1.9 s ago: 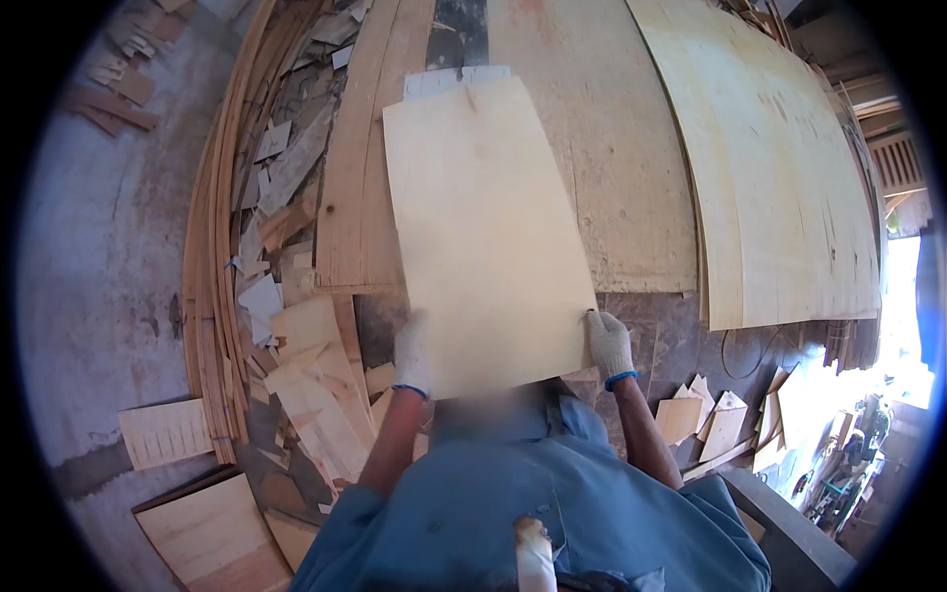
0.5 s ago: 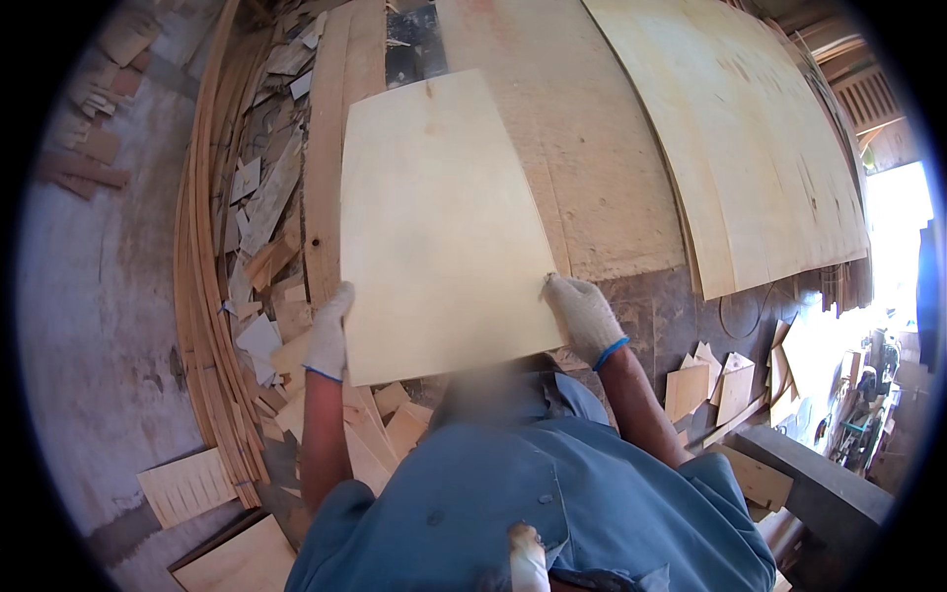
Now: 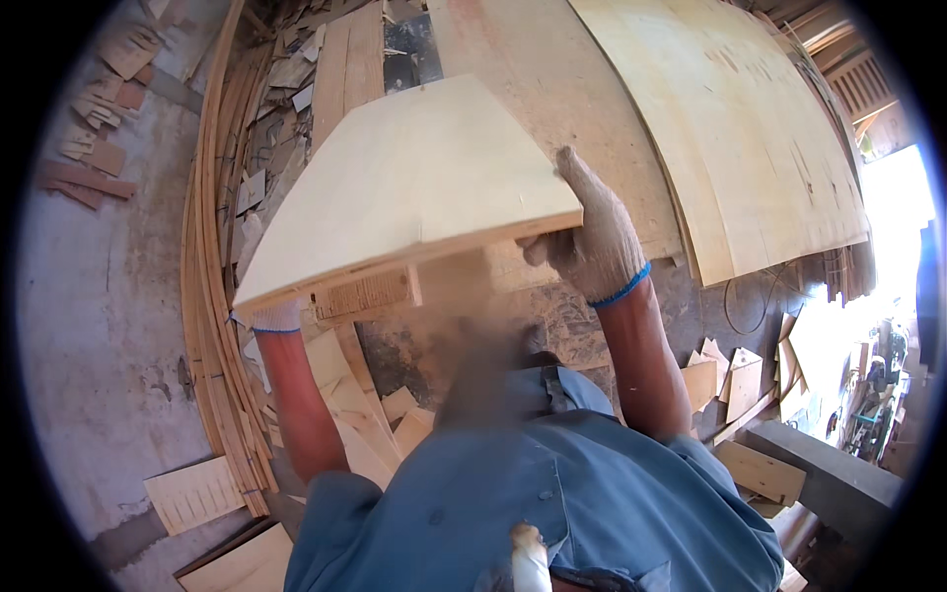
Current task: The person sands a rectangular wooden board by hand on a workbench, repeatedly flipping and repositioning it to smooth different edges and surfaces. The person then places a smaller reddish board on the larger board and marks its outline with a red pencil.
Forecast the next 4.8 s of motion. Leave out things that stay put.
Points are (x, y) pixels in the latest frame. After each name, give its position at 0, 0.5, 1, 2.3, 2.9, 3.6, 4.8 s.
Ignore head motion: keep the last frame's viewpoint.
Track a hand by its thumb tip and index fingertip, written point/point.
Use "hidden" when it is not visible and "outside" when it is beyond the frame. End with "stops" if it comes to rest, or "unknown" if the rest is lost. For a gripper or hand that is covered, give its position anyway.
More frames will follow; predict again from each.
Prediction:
small pale plywood board: (414, 192) (420, 214) (417, 255) (421, 261) (379, 248) (374, 235) (368, 207)
left hand: (253, 227)/(286, 216) (294, 256)/(321, 248) (272, 289)/(292, 277) (359, 349)/(377, 345) (322, 326)/(338, 327) (315, 306)/(331, 308) (309, 271)/(322, 270)
right hand: (528, 220)/(541, 176) (522, 265)/(525, 230) (541, 320)/(541, 249) (516, 346)/(522, 352) (459, 338)/(469, 349) (449, 325)/(456, 333) (440, 288)/(441, 288)

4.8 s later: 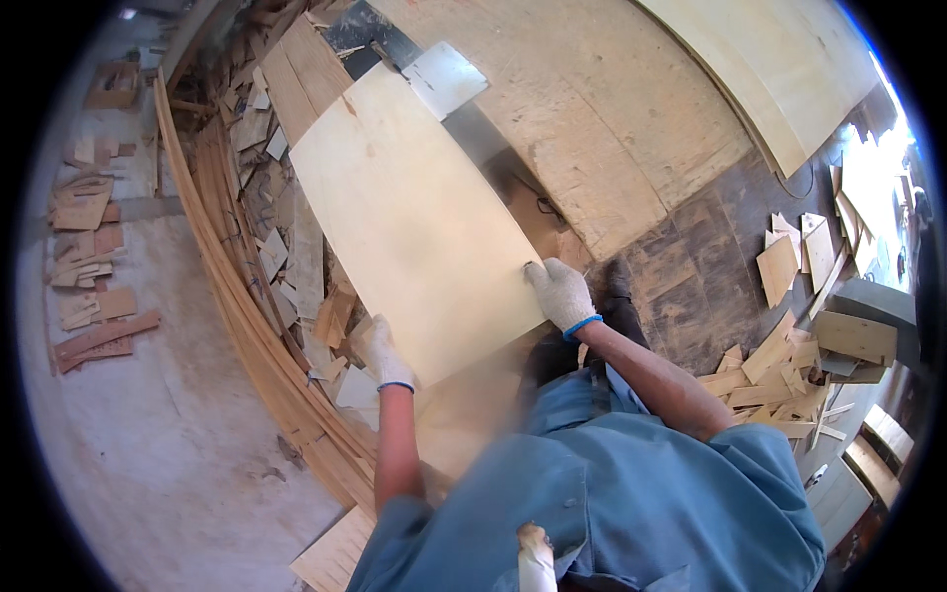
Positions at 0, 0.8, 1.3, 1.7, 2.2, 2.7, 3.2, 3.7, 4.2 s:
small pale plywood board: (411, 222) (419, 218) (402, 198) (389, 185) (383, 168) (380, 162) (370, 150) (361, 139) (357, 130)
left hand: (377, 316)/(390, 307) (389, 331)/(401, 323) (364, 290)/(379, 286) (353, 271)/(372, 266) (340, 248)/(357, 245) (331, 235)/(350, 232) (321, 219)/(338, 218) (312, 199)/(329, 198) (307, 191)/(322, 190)
right hand: (532, 277)/(531, 275) (545, 275)/(555, 286) (514, 233)/(524, 242) (495, 213)/(507, 226) (488, 193)/(495, 212) (482, 214)/(484, 236) (460, 200)/(464, 227) (441, 179)/(439, 209) (432, 174)/(431, 193)

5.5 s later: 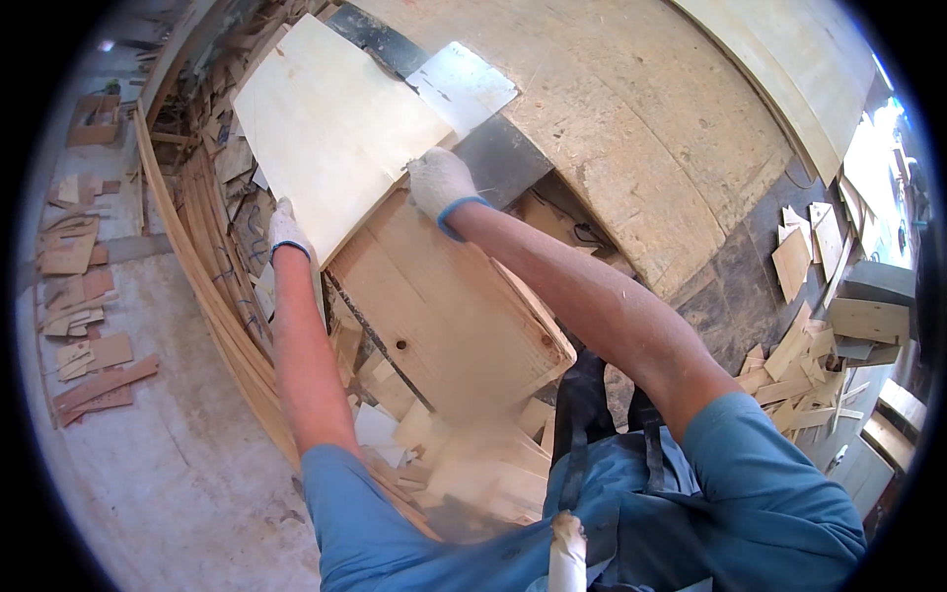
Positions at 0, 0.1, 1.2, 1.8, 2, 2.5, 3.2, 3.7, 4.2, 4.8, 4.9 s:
small pale plywood board: (334, 130) (333, 132) (409, 296) (599, 237) (620, 202) (616, 169) (596, 152) (589, 154) (583, 149) (576, 164) (582, 166)
left hand: (282, 194)/(298, 194) (280, 195)/(296, 194) (386, 416)/(396, 403) (602, 363)/(612, 361) (623, 326)/(638, 325) (649, 291)/(647, 286) (646, 272)/(639, 272) (640, 284)/(634, 279) (621, 277)/(631, 276) (619, 291)/(633, 288) (626, 295)/(635, 292)
right hand: (410, 171)/(416, 180) (406, 172)/(414, 178) (583, 321)/(576, 320) (741, 232)/(731, 226) (745, 186)/(737, 183) (732, 134)/(726, 137) (717, 115)/(712, 121) (720, 127)/(715, 131) (717, 123)/(710, 125) (724, 143)/(720, 145) (726, 150)/(724, 153)

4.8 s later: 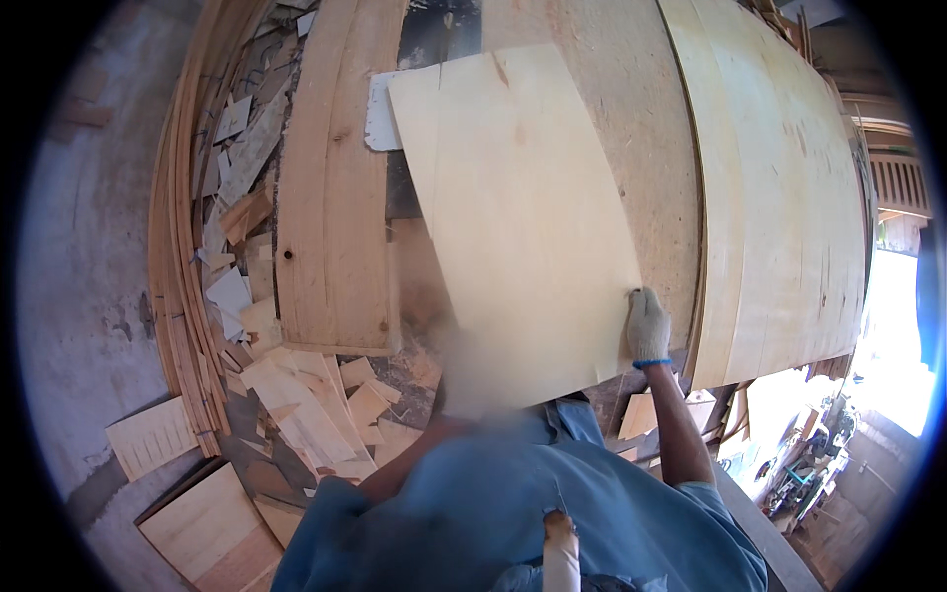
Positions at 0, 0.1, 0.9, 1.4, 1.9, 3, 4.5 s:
small pale plywood board: (515, 222) (518, 227) (525, 194) (522, 177) (520, 173) (517, 148) (521, 162)
left hand: (467, 330)/(481, 336) (469, 336)/(480, 339) (463, 292)/(481, 293) (459, 278)/(477, 284) (463, 281)/(478, 290) (463, 241)/(477, 249) (454, 258)/(472, 260)
right hand: (637, 299)/(636, 298) (634, 305)/(632, 306) (631, 260)/(631, 264) (631, 246)/(631, 251) (633, 250)/(632, 253) (637, 211)/(632, 213) (637, 224)/(631, 221)

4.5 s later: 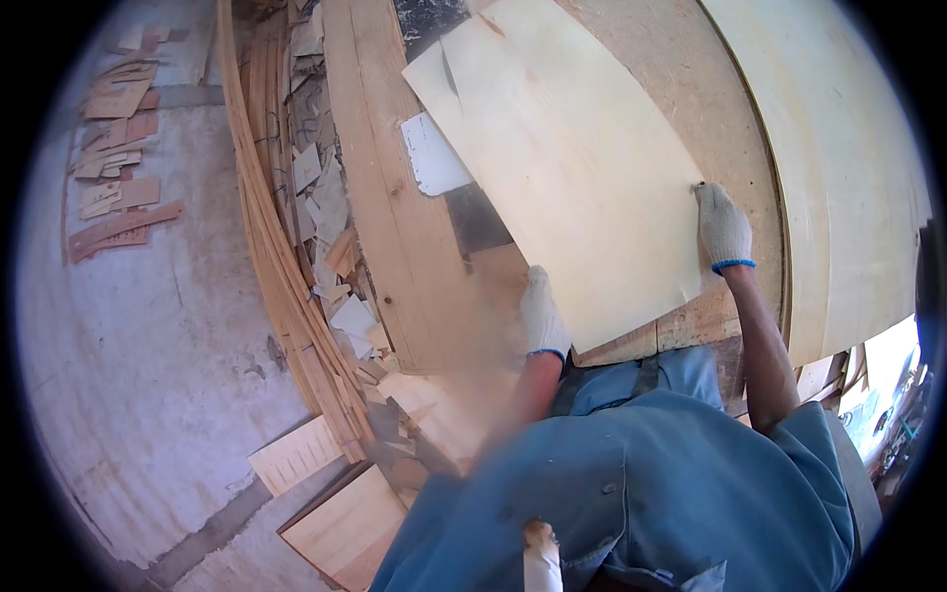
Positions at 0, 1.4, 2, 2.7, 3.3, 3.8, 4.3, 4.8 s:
small pale plywood board: (570, 163) (561, 128) (556, 117) (559, 100) (557, 82) (600, 109) (591, 108) (600, 100)
triangular plywood offcut: hidden hidden hidden (423, 41) (420, 38) (420, 38) (414, 75) hidden
left hand: (532, 274)/(553, 268) (527, 241)/(549, 243) (531, 205)/(545, 209) (516, 180)/(536, 189) (514, 150)/(532, 159) (366, 75)/(366, 94) (415, 30)/(396, 19) (278, 229)/(266, 215)
right hand: (704, 197)/(699, 192) (695, 154)/(693, 156) (689, 129)/(688, 129) (676, 103)/(678, 105) (665, 76)/(667, 74) (729, 131)/(727, 137) stops

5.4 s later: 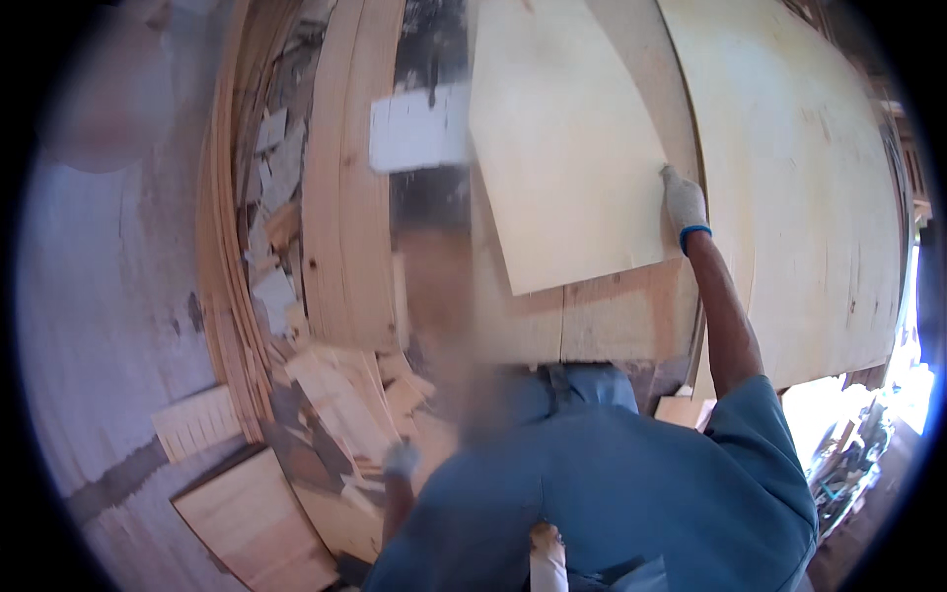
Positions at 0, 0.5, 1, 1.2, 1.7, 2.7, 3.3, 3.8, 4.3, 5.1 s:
small pale plywood board: (562, 148) (706, 289) (689, 472) (678, 490) (841, 448) (841, 448) (841, 448) (841, 448) (841, 448) hidden
large pale plywood sheet: (792, 192) (792, 192) (792, 192) (792, 192) (792, 192) (792, 192) (808, 237) (791, 210) (816, 220) (772, 191)
left hand: (411, 445)/(407, 438) (512, 324)/(509, 314) (481, 290)/(491, 279) (470, 287)/(487, 276) (463, 311)/(480, 294) (509, 304)/(526, 299) (672, 349)/(679, 349) (653, 354)/(657, 343) (604, 274)/(602, 258) (663, 309)/(675, 320)
right hand: (662, 169)/(667, 187) (739, 382)/(721, 365) (649, 516)/(645, 498) (625, 520)/(623, 504) (772, 521)/(769, 511) (669, 461)/(660, 462) (697, 421)/(689, 426) (825, 355)/(815, 336) (833, 341)/(824, 318) (800, 365)/(798, 350)

